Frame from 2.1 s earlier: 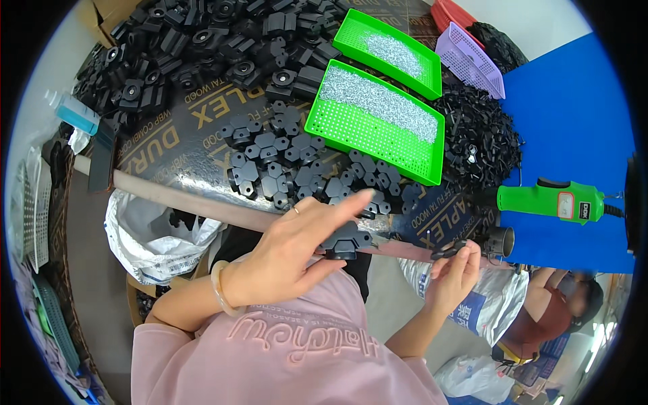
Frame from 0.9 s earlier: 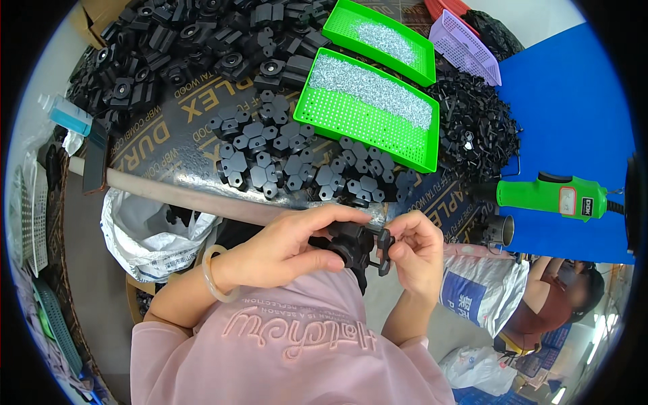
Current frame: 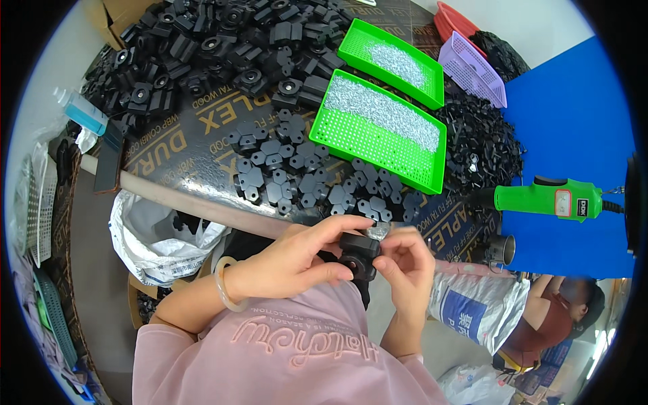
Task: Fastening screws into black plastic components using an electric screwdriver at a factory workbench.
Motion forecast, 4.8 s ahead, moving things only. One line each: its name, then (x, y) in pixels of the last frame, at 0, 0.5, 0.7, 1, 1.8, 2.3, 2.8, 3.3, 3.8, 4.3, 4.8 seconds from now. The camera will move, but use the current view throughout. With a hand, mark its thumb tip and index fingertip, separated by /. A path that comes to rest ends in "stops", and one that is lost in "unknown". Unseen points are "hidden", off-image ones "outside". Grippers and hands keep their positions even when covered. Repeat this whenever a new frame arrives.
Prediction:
black plastic housing: (357, 255) (380, 254) (444, 239) (438, 230) (411, 232) stops
black plastic housing: (197, 83) (197, 83) (218, 68) (238, 56) (297, 194) (337, 234) (349, 243) (348, 244) (366, 241) (372, 244) (395, 254)
black pronged plastic clip: hidden hidden hidden hidden (448, 197) (467, 240) (421, 254) (418, 255) (383, 264) (376, 256) hidden
left hand: (343, 276)/(367, 223) (371, 270)/(387, 243) (259, 95)/(269, 63) (230, 69)/(254, 41) (297, 182)/(312, 142) (338, 271)/(352, 192) (341, 266)/(366, 218) (349, 275)/(354, 221) (348, 233)/(360, 200) (355, 242)/(367, 205) (369, 265)/(389, 247)
right hand: (368, 261)/(386, 240) (368, 269)/(394, 237) (441, 246)/(453, 226) (433, 233)/(438, 217) (442, 203)/(450, 197) (464, 230)/(471, 229) (429, 256)/(430, 239) (427, 260)/(425, 236) (402, 267)/(396, 245) (380, 258)/(390, 238) (362, 280)/(394, 241)

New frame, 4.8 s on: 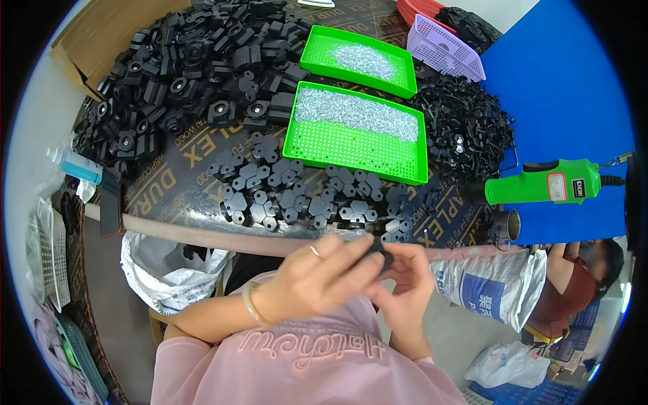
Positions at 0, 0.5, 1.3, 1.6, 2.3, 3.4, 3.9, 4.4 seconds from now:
black plastic housing: (376, 257) (437, 226) (421, 216) stops
black plastic housing: (221, 111) (221, 112) (290, 203) (307, 224) (338, 243) (355, 252) (403, 238) (437, 199)
black pronged plastic clip: hidden hidden hidden (464, 222) (364, 249) (372, 253) hidden hidden
left hand: (361, 269)/(374, 250) (217, 130)/(216, 102) (301, 240)/(298, 168) (326, 265)/(322, 188) (346, 267)/(345, 207) (353, 284)/(368, 219) (343, 262)/(369, 215) (231, 113)/(252, 65)
right hand: (356, 285)/(384, 241) (449, 226)/(447, 218) (428, 205)/(441, 202) (463, 219)/(463, 219) (371, 249)/(357, 249) (358, 263)/(384, 242) (397, 260)/(421, 222) (430, 213)/(449, 200)

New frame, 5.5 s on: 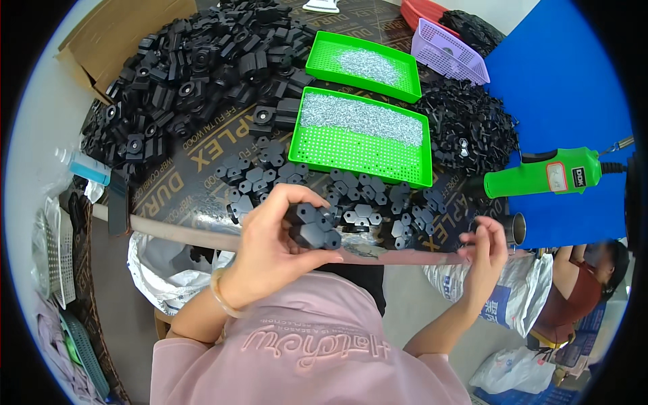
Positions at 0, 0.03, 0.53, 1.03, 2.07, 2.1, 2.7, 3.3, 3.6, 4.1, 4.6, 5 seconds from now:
black plastic housing: (314, 227) (316, 229) (345, 252) (350, 260) (348, 265) (348, 266) (346, 271) (344, 266) (339, 257) (340, 262) (332, 267) (327, 261)
black pronged plastic clip: (469, 237) (464, 242) (372, 262) (365, 275) (366, 282) (366, 283) (361, 292) (358, 281) (368, 288) (359, 287) (348, 293) (345, 283)
left hand: (335, 252)/(318, 203) (339, 254)/(320, 205) (349, 259)/(353, 225) (336, 257)/(355, 232) (338, 264)/(351, 244) (339, 266)/(352, 245) (334, 269)/(351, 250) (328, 280)/(355, 242) (322, 296)/(344, 237) (351, 324)/(345, 244) (351, 306)/(336, 249) (352, 291)/(330, 241)
right hand: (480, 224)/(478, 219) (477, 230)/(473, 224) (389, 266)/(387, 258) (379, 263)/(374, 256) (372, 280)/(384, 260) (373, 280)/(385, 260) (363, 293)/(378, 271) (361, 283)/(375, 262) (373, 294)/(381, 270) (362, 288)/(379, 267) (351, 297)/(367, 276) (349, 284)/(360, 266)

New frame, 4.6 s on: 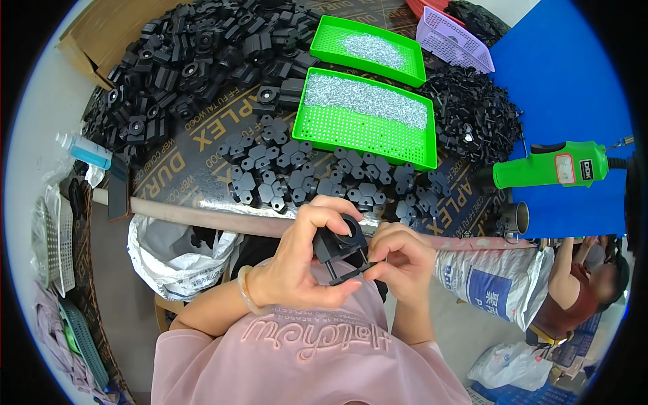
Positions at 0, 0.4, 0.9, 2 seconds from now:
black plastic housing: (339, 241) (334, 235) (333, 240) (325, 232)
black pronged plastic clip: (352, 273) (350, 262) (350, 269) (412, 323)
left hand: (355, 287)/(343, 226) (358, 271)/(336, 218) (358, 274)/(336, 221) (350, 258)/(324, 205)
right hand: (355, 277)/(372, 256) (354, 264)/(365, 246) (355, 269)/(364, 248) (423, 305)/(412, 294)

